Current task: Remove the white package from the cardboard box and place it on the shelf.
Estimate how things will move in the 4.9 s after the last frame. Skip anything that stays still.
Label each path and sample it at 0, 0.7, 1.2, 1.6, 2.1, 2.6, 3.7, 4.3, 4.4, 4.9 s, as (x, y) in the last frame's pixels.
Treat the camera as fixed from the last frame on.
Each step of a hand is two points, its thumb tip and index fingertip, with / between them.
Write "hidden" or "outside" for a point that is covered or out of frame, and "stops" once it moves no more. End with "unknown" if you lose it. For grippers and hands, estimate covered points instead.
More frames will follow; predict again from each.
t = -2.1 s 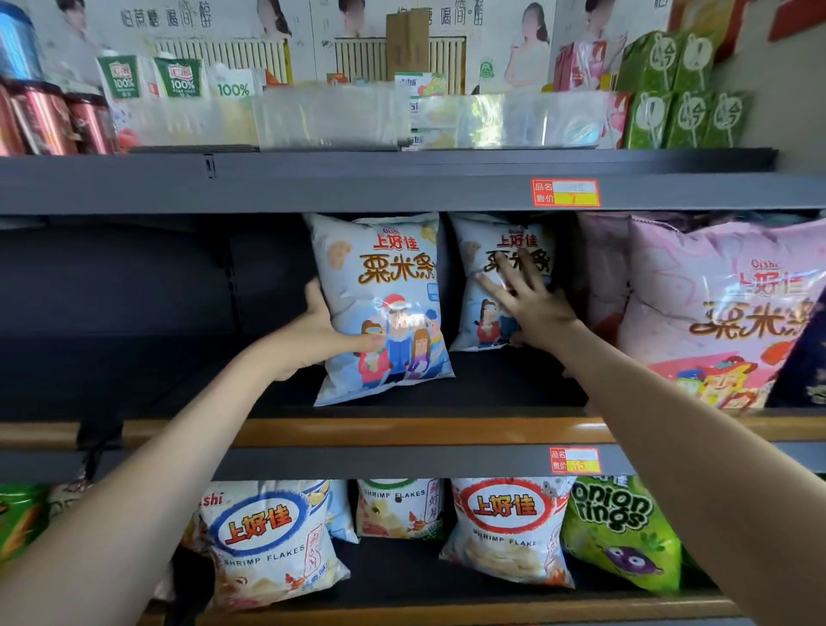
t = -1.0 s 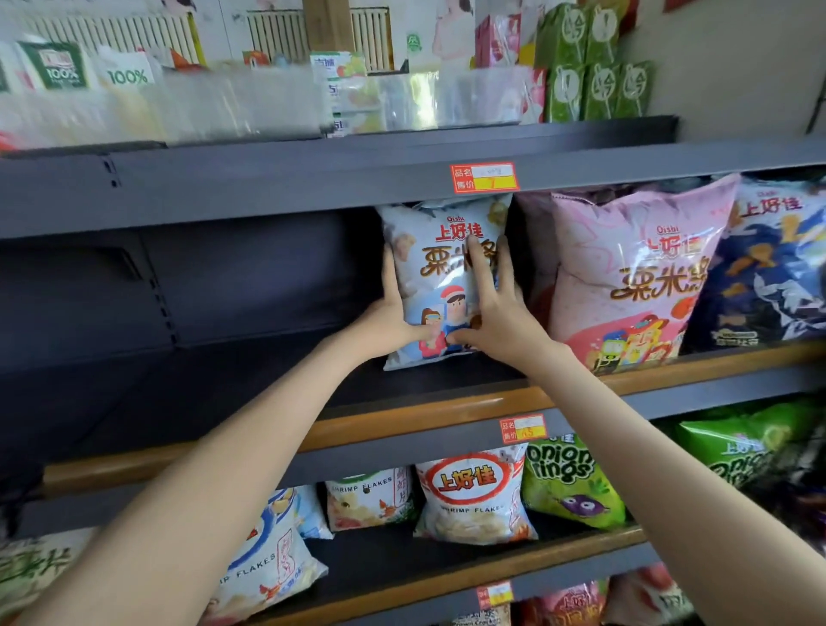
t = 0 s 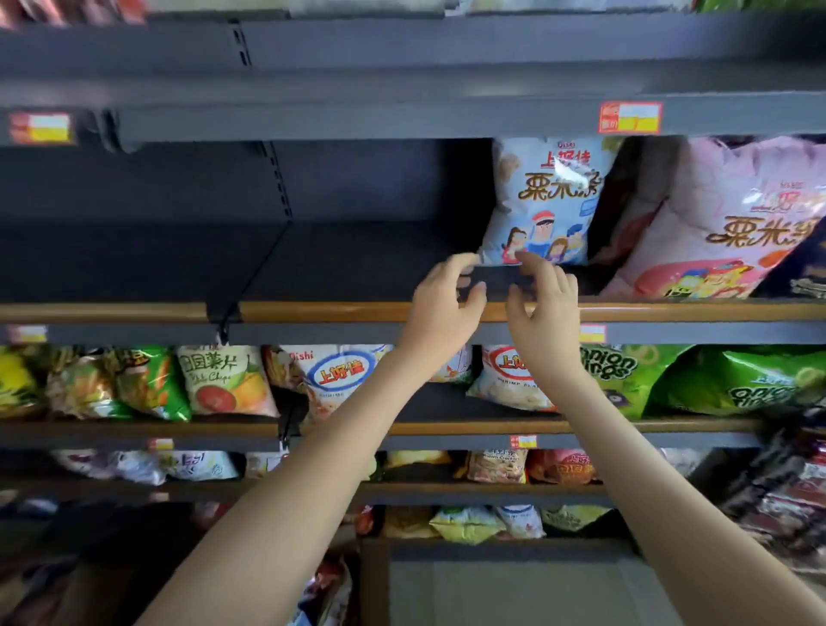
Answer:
pale blue corn stick bag: hidden (208, 604) (208, 604) (196, 612) (205, 610) (176, 562) (410, 381) (432, 241) (418, 238) (397, 217)
left hand: (478, 284)/(476, 257) outside outside outside outside (174, 598)/(136, 580) (418, 448)/(318, 326) (443, 268)/(361, 166) (427, 264)/(353, 162) (401, 279)/(337, 188)
right hand: (518, 289)/(519, 257) (298, 551)/(299, 525) (171, 598)/(197, 569) (172, 588)/(197, 586) (174, 583)/(198, 572) (186, 537)/(189, 527) (413, 450)/(455, 299) (450, 290)/(478, 164) (437, 289)/(464, 161) (419, 269)/(457, 170)

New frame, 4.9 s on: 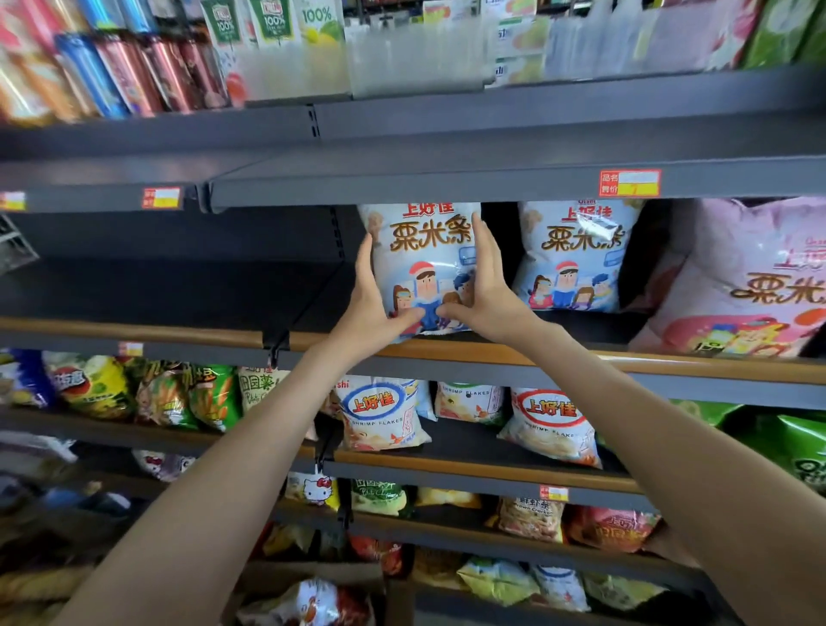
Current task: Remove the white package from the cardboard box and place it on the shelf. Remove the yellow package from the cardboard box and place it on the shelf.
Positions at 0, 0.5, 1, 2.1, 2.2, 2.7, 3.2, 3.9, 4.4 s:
pale blue corn stick bag: (423, 262) (416, 283) (426, 313) (570, 274) (581, 274) (580, 268) (579, 269) (584, 270) hidden
left hand: (425, 316)/(374, 236) (411, 295)/(363, 234) (450, 392)/(391, 333) (512, 331)/(514, 266) (519, 335)/(526, 274) (551, 326)/(524, 247) (553, 329)/(521, 247) (516, 405)/(517, 358) outside
right hand: (442, 307)/(479, 222) (426, 299)/(452, 228) (473, 368)/(468, 263) (560, 333)/(653, 261) (571, 332)/(665, 264) (563, 318)/(645, 241) (572, 319)/(649, 248) (535, 400)/(551, 364) (345, 589)/(351, 560)

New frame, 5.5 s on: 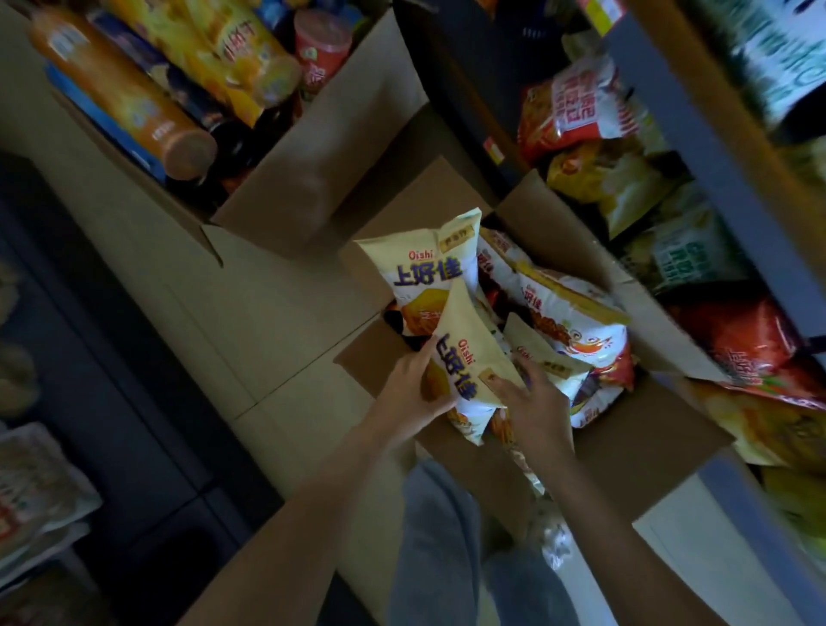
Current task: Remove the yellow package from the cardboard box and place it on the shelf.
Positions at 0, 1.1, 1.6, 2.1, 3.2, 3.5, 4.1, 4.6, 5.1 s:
yellow cheese stick bag: (467, 361) (525, 454) (439, 405) (376, 391) hidden hidden hidden hidden hidden
yellow cheese stick bag: (549, 368) (549, 368) (549, 368) (518, 410) hidden hidden hidden hidden hidden
left hand: (456, 395)/(433, 332) (512, 473)/(478, 384) (437, 425)/(409, 376) (378, 401)/(348, 369) unknown
right hand: (495, 375)/(512, 353) (602, 377)/(615, 395) (508, 364)/(540, 315) (555, 416)/(554, 412) unknown

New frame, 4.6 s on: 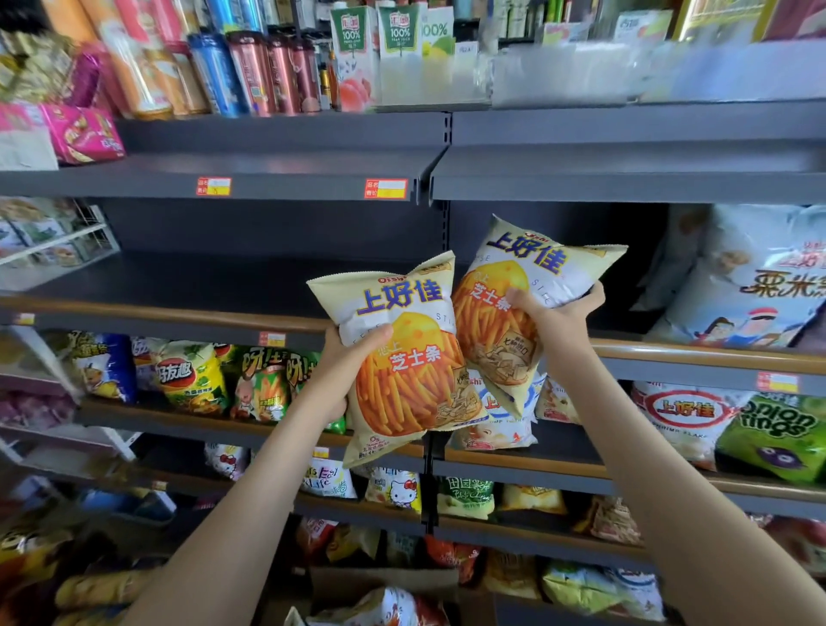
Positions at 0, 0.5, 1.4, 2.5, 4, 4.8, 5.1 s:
yellow cheese stick bag: (400, 358) (418, 329) (428, 287) (499, 262) (609, 253) (598, 236) (598, 236)
yellow cheese stick bag: (519, 303) (542, 269) (542, 271) (581, 241) hidden hidden hidden
left hand: (394, 330)/(364, 318) (405, 284)/(370, 300) (405, 249)/(376, 264) (498, 234)/(442, 222) (583, 300)/(567, 215) (463, 391)/(460, 364) (336, 517)/(318, 488)
right hand: (505, 292)/(577, 284) (547, 242)/(587, 246) (524, 304)/(549, 235) (559, 286)/(573, 219) (591, 282)/(638, 222) (482, 397)/(488, 375) (384, 483)/(387, 459)

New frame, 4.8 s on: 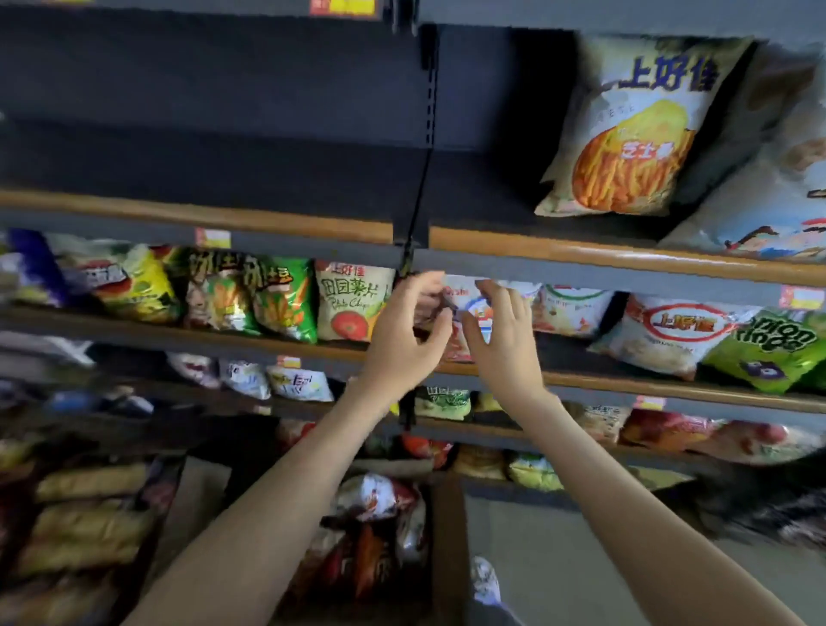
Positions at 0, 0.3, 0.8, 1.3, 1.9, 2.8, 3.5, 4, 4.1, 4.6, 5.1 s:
pale blue corn stick bag: (772, 194) (772, 194) (772, 194) (772, 194) (772, 194) (772, 194) (772, 194) (772, 194) (772, 194) outside outside
yellow cheese stick bag: hidden (279, 550) (279, 550) (279, 539) (259, 454) (566, 201) (659, 155) (656, 150) (670, 145) (675, 149) (685, 153)
left hand: (446, 309)/(443, 275) (304, 437)/(283, 408) (260, 579)/(246, 567) (287, 545)/(237, 554) (281, 487)/(199, 449) (547, 273)/(490, 97) (593, 230)/(566, 139) (620, 217)/(615, 93) (638, 214)/(630, 99) (672, 215)/(676, 104) (677, 216)/(675, 110)
right hand: (468, 314)/(476, 289) (355, 402)/(359, 377) (299, 533)/(305, 503) (284, 552)/(291, 499) (257, 466)/(276, 384) (613, 278)/(679, 174) (648, 227)/(784, 132) (680, 199)/(747, 132) (753, 198)/(816, 163) (787, 189)/outside (799, 177)/outside

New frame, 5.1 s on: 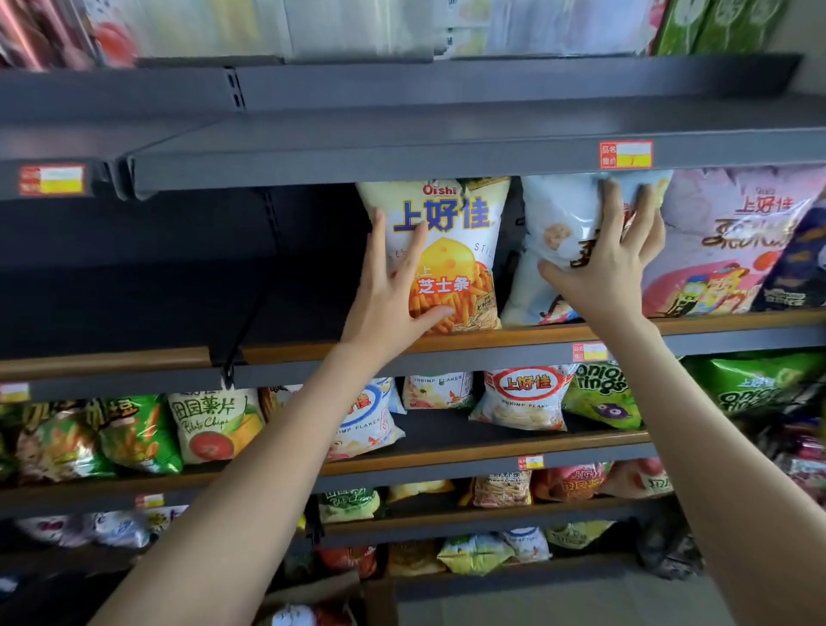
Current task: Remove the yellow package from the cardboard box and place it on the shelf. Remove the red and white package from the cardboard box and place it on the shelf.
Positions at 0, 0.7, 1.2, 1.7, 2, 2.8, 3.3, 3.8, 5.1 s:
pale blue corn stick bag: (583, 248) (552, 257) hidden hidden hidden hidden hidden hidden hidden
red and white crab snack bag: outside outside outside outside outside outside outside outside (28, 511)
left hand: (455, 305)/(420, 223) (359, 419)/(351, 365) outside outside outside outside outside outside outside
right hand: (544, 259)/(608, 187) (408, 389)/(439, 341) (269, 618)/(281, 574) outside/(268, 609) outside/(268, 607) outside/(314, 606) outside outside outside/(2, 437)

